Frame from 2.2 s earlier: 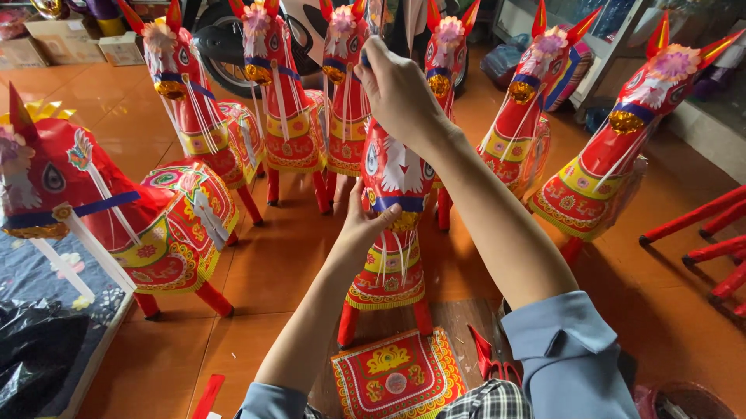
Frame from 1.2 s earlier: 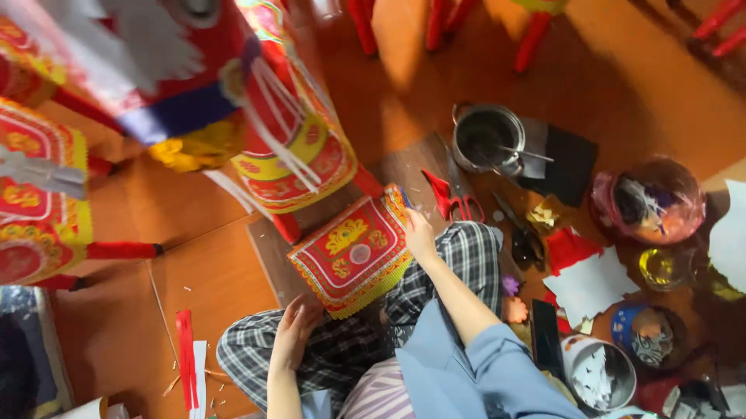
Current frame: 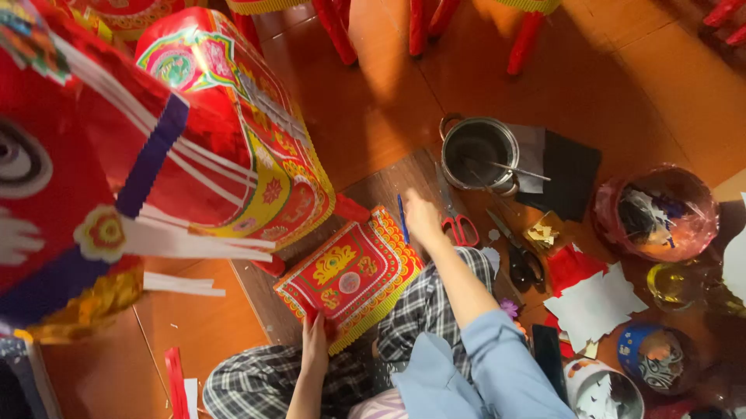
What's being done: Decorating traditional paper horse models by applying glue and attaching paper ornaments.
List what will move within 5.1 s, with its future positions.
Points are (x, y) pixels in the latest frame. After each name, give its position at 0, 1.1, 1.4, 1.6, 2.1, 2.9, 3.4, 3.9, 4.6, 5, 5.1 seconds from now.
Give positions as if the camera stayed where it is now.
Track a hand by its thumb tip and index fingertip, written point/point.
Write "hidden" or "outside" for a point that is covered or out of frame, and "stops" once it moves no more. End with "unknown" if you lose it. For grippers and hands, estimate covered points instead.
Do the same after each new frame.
red paper horse ear: (310, 314) (329, 307) (329, 321) (332, 327) (359, 297) (375, 347) (356, 315) (358, 313) (367, 301) (372, 304) (369, 307)
small gold foil strip: hidden hidden hidden hidden hidden hidden hidden (539, 237) (476, 267) (387, 297) hidden
left hand: (321, 309)/(321, 304) (325, 321)/(330, 324) (327, 334)/(331, 329) (327, 340)/(331, 334) (351, 312)/(353, 309) (369, 346)/(364, 352) (358, 323)/(369, 319) (358, 323)/(370, 318) (370, 318)/(371, 305) (377, 330)/(367, 304) (375, 332)/(366, 307)
right hand: (408, 206)/(408, 197) (435, 201)/(434, 193) (433, 169)/(443, 156) (432, 177)/(447, 153) (404, 283)/(391, 260) (405, 348)/(404, 348) (563, 248)/(547, 232) (567, 259)/(547, 229) (478, 268)/(478, 260) (375, 315)/(388, 287) (370, 315)/(384, 272)

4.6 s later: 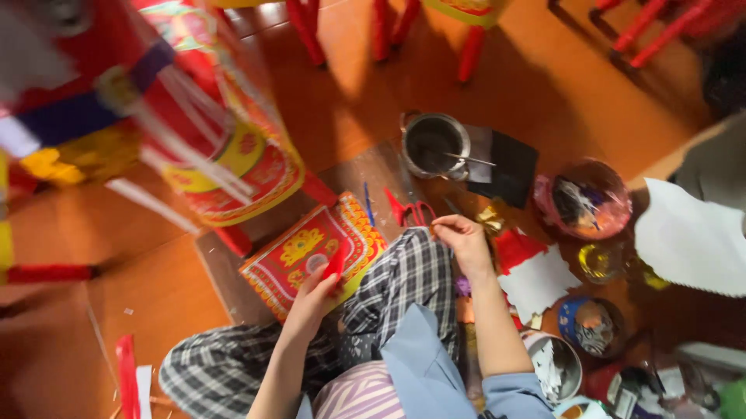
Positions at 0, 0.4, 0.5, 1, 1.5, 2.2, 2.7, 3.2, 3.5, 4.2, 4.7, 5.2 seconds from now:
red paper horse ear: hidden hidden hidden hidden (385, 204) (392, 201) (380, 194) (310, 279) (295, 293) (336, 278) (353, 303) (337, 287)
small gold foil strip: (432, 229) (353, 252) hidden hidden hidden hidden hidden hidden hidden hidden hidden hidden
left hand: (337, 276)/(338, 267) (343, 282)/(334, 260) (341, 284)/(333, 263) (330, 280)/(332, 272) (326, 287)/(330, 278) (319, 284)/(301, 268) (324, 280)/(320, 266) (305, 272)/(316, 276) (287, 289)/(297, 287) (337, 286)/(341, 288) (338, 311)/(341, 315) (323, 300)/(327, 295)
right hand: (434, 229)/(434, 222) (342, 269)/(354, 244) (337, 268)/(350, 230) (327, 276)/(333, 232) (335, 269)/(340, 236) (399, 213)/(396, 212) (379, 209)/(376, 211) (396, 169)/(405, 156) (394, 158)/(408, 141) (350, 281)/(343, 281) (382, 293)/(379, 292) (504, 222)/(485, 214)

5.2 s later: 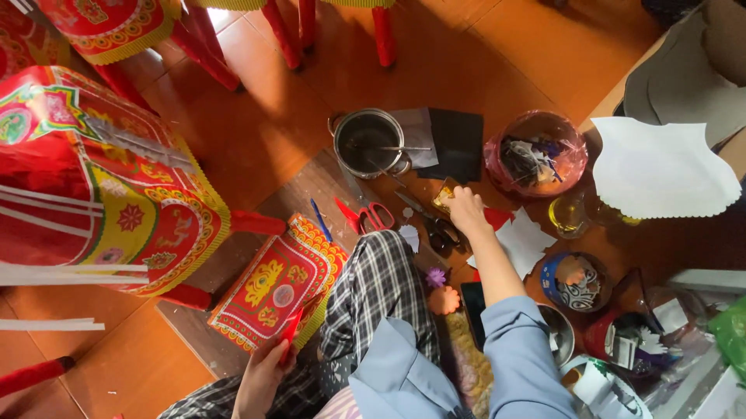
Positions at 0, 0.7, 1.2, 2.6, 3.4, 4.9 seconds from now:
red paper horse ear: (291, 327) (296, 321) (292, 299) (286, 314) (277, 321) (247, 319)
small gold foil strip: hidden (453, 204) (326, 277) hidden hidden hidden
left hand: (285, 342)/(290, 335) (291, 335)/(294, 330) (296, 313)/(291, 294) (289, 323)/(291, 317) (305, 348)/(301, 331) (272, 317)/(273, 317)
right hand: (459, 205)/(439, 201) (454, 199)/(454, 195) (335, 278)/(329, 238) (283, 317)/(272, 261) (281, 310)/(268, 269) (346, 214)/(339, 209)

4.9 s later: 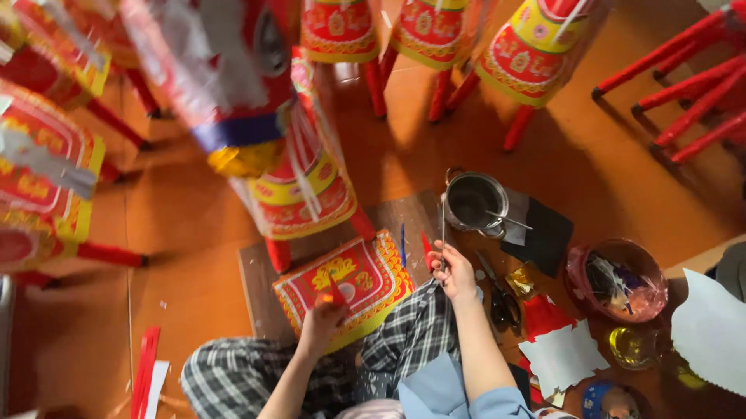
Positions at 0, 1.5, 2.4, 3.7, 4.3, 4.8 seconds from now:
red paper horse ear: (337, 293) (299, 281) (329, 264) outside outside outside
red paper horse ear: (326, 298) (294, 285) (318, 268) outside outside outside
dark glue stick: (443, 233) (351, 306) (485, 212) hidden hidden hidden
left hand: (345, 307)/(344, 308) (295, 297)/(306, 295) (339, 291)/(336, 293) outside outside (154, 5)/outside
right hand: (443, 251)/(437, 244) (388, 313)/(380, 307) (492, 232)/(485, 218) outside (298, 31)/outside (305, 25)/outside

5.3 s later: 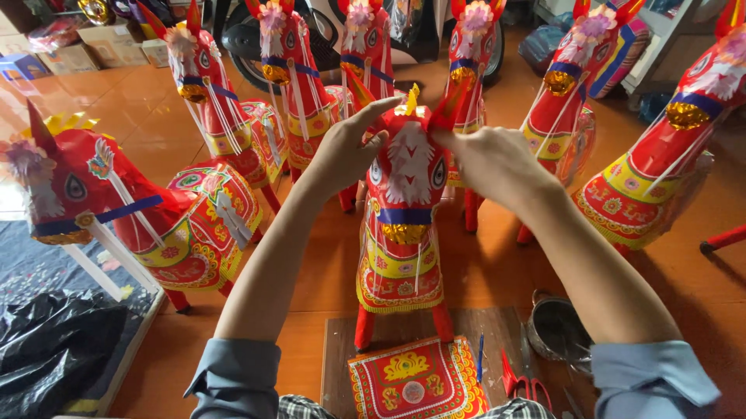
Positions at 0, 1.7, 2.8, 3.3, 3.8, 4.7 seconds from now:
peach paper flower: hidden hidden hidden hidden outside (450, 383)
left hand: (387, 132)/(401, 95) (407, 165)/(402, 176) (404, 389)/(408, 379) (427, 411)/(431, 404) outside (447, 379)/(448, 375)

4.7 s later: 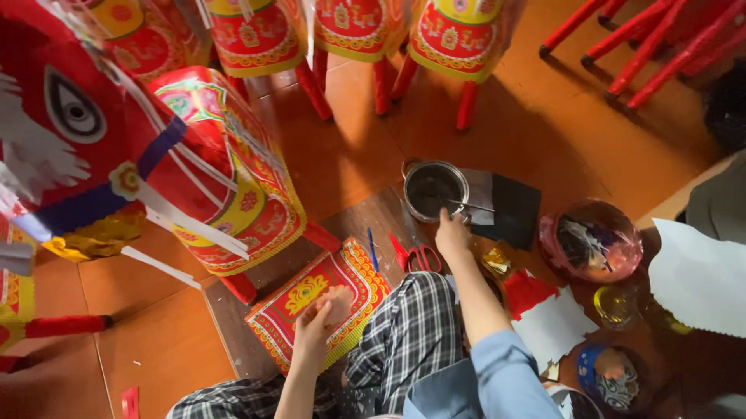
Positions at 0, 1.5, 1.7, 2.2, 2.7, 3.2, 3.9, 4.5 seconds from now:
dark glue stick: (444, 205) (377, 296) (428, 226) (444, 197) stops
peach paper flower: (336, 303) (337, 282) (339, 289) (334, 302) (346, 303) (345, 307) (343, 310) (369, 311)
purple paper flower: hidden hidden hidden hidden (470, 331) (467, 332) (471, 328) (438, 307)
left hand: (330, 303)/(333, 295) (330, 287)/(333, 282) (331, 291)/(333, 281) (322, 307)/(326, 303) (336, 305)/(340, 291) (334, 311)/(338, 307) (333, 313)/(341, 304) (357, 312)/(361, 301)
right hand: (445, 228)/(443, 211) (411, 311)/(400, 303) (447, 251)/(443, 246) (466, 268)/(473, 273) (484, 336)/(489, 337) (470, 328)/(477, 331) (482, 325)/(484, 336) (444, 310)/(442, 287)

